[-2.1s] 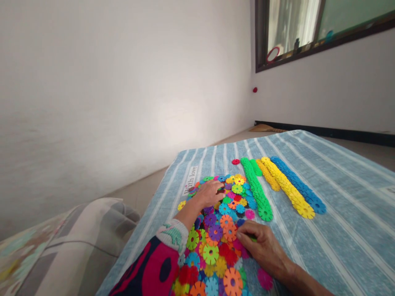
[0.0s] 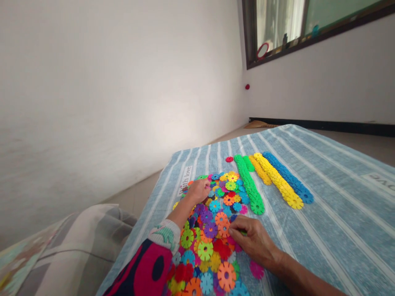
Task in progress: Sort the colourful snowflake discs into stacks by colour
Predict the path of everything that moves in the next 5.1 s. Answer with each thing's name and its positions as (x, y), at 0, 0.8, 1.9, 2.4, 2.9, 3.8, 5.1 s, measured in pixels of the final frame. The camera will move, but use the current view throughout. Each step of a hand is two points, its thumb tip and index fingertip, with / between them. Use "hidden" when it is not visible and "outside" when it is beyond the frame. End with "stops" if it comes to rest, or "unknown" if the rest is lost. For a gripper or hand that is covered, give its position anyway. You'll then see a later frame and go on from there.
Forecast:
red snowflake disc: hidden hidden hidden hidden (228, 184) (227, 187) (227, 156)
left hand: (209, 190)/(211, 191) (206, 187)/(209, 189) (221, 194)/(227, 192) (222, 194)/(226, 190) unknown

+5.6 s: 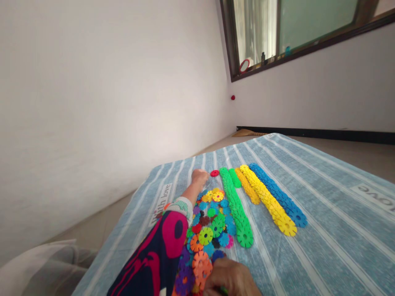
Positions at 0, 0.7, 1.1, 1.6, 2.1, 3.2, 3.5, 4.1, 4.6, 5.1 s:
light orange snowflake disc: hidden hidden hidden (212, 202) (212, 202) (212, 202) (212, 201) (211, 197) (205, 184) (209, 175)
left hand: (210, 177)/(209, 177) (211, 211)/(217, 192) (207, 204)/(213, 200) (198, 204)/(204, 198) unknown

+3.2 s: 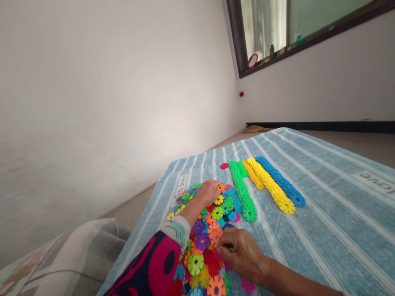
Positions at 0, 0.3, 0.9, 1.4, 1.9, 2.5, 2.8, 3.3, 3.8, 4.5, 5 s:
light orange snowflake disc: (221, 188) (221, 187) (220, 183) (214, 174) (218, 166) (217, 170) stops
orange snowflake disc: (215, 233) (215, 233) (215, 233) (215, 233) (215, 233) (215, 233) (215, 233) (215, 233) (219, 238) stops
left hand: (219, 192)/(221, 190) (221, 190)/(222, 189) (221, 187)/(219, 186) (215, 175)/(214, 176) (219, 168)/(218, 169) (208, 180)/(210, 179) (201, 198)/(204, 197) (198, 214)/(202, 215) (217, 243)/(218, 239) (225, 246)/(219, 241) (220, 244)/(220, 240)
right hand: (224, 249)/(225, 260) (224, 250)/(224, 260) (224, 251)/(225, 260) (224, 252)/(228, 258) (222, 255)/(224, 259) (224, 251)/(228, 260) (225, 252)/(228, 264) (225, 251)/(228, 266) (224, 238)/(229, 249) (225, 235)/(230, 245) (224, 234)/(230, 245)

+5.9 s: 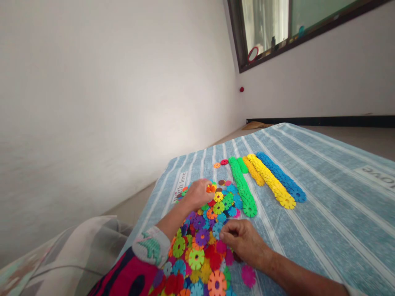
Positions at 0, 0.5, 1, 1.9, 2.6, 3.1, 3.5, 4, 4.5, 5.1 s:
orange snowflake disc: (211, 189) (216, 162) (217, 161) (218, 165) stops
orange snowflake disc: (217, 284) (217, 284) (217, 284) (217, 284) (217, 284) (217, 284) (217, 284) (211, 286) (207, 269) (204, 266)
left hand: (211, 194)/(212, 192) (217, 165)/(215, 164) (218, 165)/(217, 163) (213, 171)/(213, 170) (205, 222)/(208, 221) (217, 263)/(220, 261) outside/(225, 285) outside/(223, 276) (207, 275)/(215, 255) (204, 269)/(212, 262)
right hand: (222, 236)/(227, 245) (222, 244)/(220, 250) (221, 246)/(217, 251) (222, 243)/(222, 251) (223, 238)/(228, 247) (223, 237)/(228, 245) (225, 238)/(228, 247) (226, 252)/(229, 258) (222, 259)/(224, 253) (229, 237)/(231, 247)

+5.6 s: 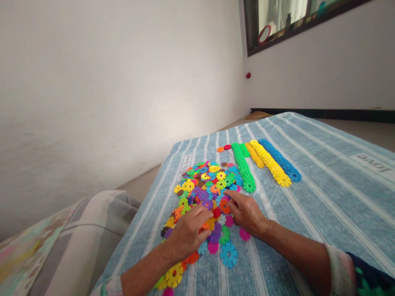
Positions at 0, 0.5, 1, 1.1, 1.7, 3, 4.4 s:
orange snowflake disc: (206, 224) (205, 223) (217, 212) (218, 212) (220, 208) (215, 154) (219, 146)
left hand: (206, 230)/(215, 219) (209, 219)/(210, 219) (214, 206)/(216, 204) (215, 204)/(218, 203) (218, 198)/(220, 199) (214, 159)/(215, 156) (219, 151)/(219, 148)
right hand: (230, 203)/(222, 194) (227, 204)/(220, 197) (223, 207)/(220, 201) (223, 207)/(220, 202) (223, 203)/(223, 199) (226, 202)/(222, 204) (223, 207)/(217, 207)

